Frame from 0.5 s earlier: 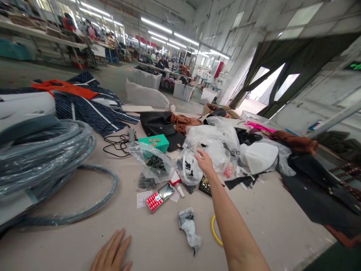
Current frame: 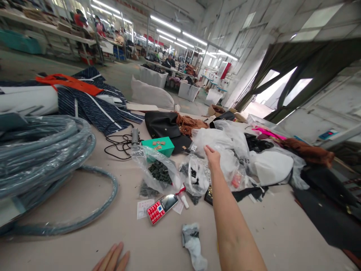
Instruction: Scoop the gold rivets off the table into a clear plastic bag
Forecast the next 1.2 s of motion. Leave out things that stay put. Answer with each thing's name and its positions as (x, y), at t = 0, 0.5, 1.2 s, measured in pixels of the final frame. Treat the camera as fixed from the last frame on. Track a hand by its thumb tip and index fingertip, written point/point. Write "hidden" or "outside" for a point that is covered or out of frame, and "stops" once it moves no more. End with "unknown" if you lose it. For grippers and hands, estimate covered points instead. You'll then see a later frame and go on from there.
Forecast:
clear plastic bag: (215, 148) (222, 155) hidden
right hand: (204, 147)/(204, 148) (251, 189)/(247, 192) outside

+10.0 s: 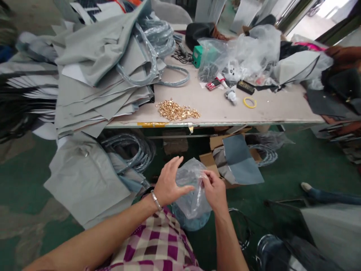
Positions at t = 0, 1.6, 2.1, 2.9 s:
clear plastic bag: (192, 188) (252, 154) (214, 67) (208, 73)
left hand: (191, 187)/(182, 160) (230, 115)/(244, 110) (194, 74)/(199, 69) (179, 102)/(175, 91)
right hand: (203, 175)/(200, 175) (311, 153)/(306, 147) (217, 81)/(227, 78) (177, 104)/(176, 96)

